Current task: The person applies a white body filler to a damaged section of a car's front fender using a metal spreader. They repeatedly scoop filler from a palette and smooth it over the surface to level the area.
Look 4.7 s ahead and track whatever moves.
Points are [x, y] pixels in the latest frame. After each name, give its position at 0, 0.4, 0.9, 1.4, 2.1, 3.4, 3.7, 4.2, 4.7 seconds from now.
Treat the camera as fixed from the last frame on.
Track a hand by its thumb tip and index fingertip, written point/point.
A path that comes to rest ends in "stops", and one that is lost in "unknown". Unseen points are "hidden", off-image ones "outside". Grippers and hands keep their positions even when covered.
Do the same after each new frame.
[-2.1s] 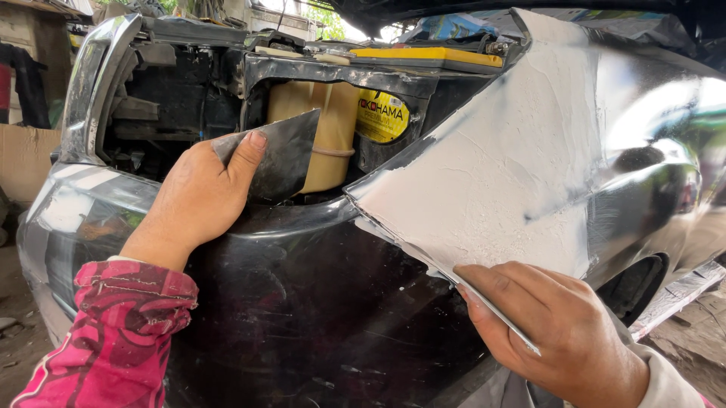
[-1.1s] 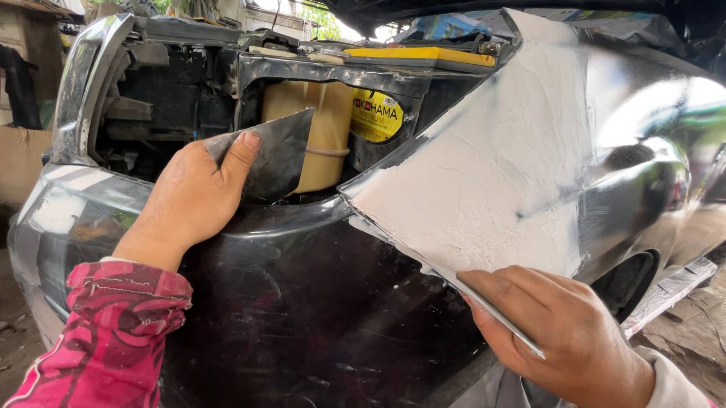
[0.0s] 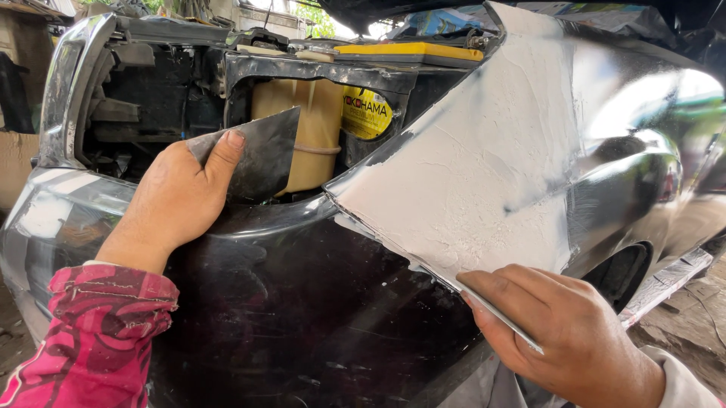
wide dark metal palette blade: [256, 154] [257, 153] [256, 150] [255, 147] [253, 142] [239, 139] stops
thin metal filler spreader: [488, 305] [487, 307] [488, 312] [489, 318] [492, 322] [503, 337] [503, 340] [505, 347] [505, 348]
left hand: [238, 135]/[233, 146] [239, 133]/[231, 150] [238, 131]/[228, 153] [238, 127]/[226, 148] [234, 123]/[224, 142] [219, 119]/[211, 136] [217, 119]/[208, 137] stops
right hand: [479, 314]/[471, 280] [478, 317]/[469, 283] [481, 325]/[472, 289] [482, 331]/[472, 296] [485, 333]/[475, 298] [489, 345]/[480, 306] [493, 350]/[481, 307] [497, 355]/[484, 310] [501, 356]/[486, 310]

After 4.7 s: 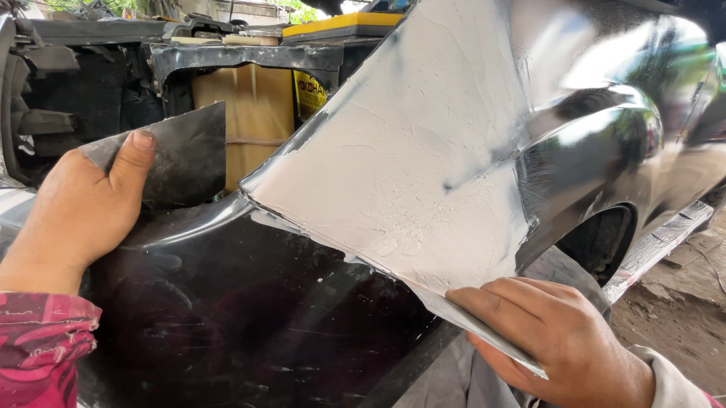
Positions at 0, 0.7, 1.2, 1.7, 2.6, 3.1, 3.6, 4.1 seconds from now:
wide dark metal palette blade: [174, 156] [171, 156] [167, 156] [161, 155] [161, 160] [157, 157] stops
thin metal filler spreader: [479, 330] [481, 333] [486, 336] [489, 339] [494, 343] [499, 345] [502, 347] [508, 348]
left hand: [146, 136]/[139, 161] [143, 137]/[140, 157] [140, 136]/[136, 153] [137, 134]/[135, 153] [138, 139]/[135, 165] [129, 144]/[130, 164] [127, 139]/[131, 158] [126, 138]/[141, 149]
right hand: [477, 339]/[456, 294] [476, 342]/[460, 298] [481, 346]/[465, 299] [482, 344]/[466, 300] [497, 357]/[473, 303] [501, 356]/[479, 303] [508, 361]/[483, 303] [509, 358]/[487, 307]

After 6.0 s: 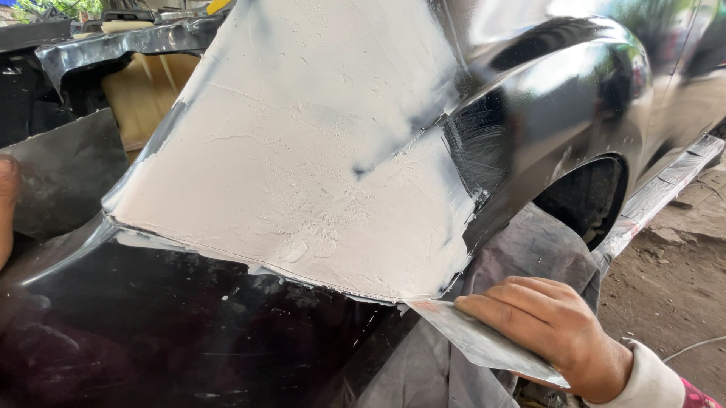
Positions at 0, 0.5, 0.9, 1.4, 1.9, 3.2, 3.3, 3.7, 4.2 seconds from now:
thin metal filler spreader: [485, 342] [493, 338] [486, 368] [188, 342] outside [198, 374] [206, 377] [272, 388] outside
right hand: [489, 360]/[466, 296] [498, 359]/[474, 294] [487, 374]/[467, 319] [180, 389]/[208, 361] outside [201, 407]/[204, 367] outside/[211, 368] [268, 406]/[252, 364] outside/[236, 385]

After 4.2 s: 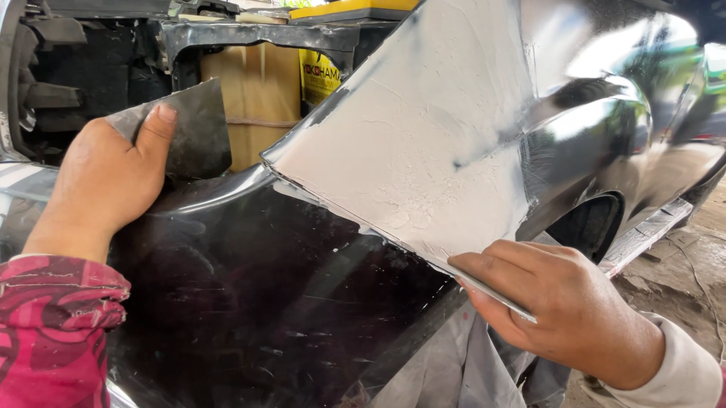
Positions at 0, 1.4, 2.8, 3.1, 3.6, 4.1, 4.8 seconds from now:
wide dark metal palette blade: [185, 130] [187, 137] [129, 137] [160, 154] [157, 175] [161, 173] [151, 151]
thin metal filler spreader: [479, 287] [488, 304] [577, 347] [401, 314] [307, 276] [377, 281] [452, 301]
left hand: [168, 109]/[155, 143] [173, 117]/[159, 139] [102, 118]/[80, 161] [139, 137]/[132, 157] [141, 155]/[147, 166] [146, 153]/[150, 165] [135, 133]/[141, 133]
right hand: [469, 293]/[453, 266] [488, 310]/[470, 271] [556, 342]/[550, 314] [392, 325]/[386, 290] [302, 280]/[297, 255] [374, 311]/[382, 284] [455, 329]/[455, 304]

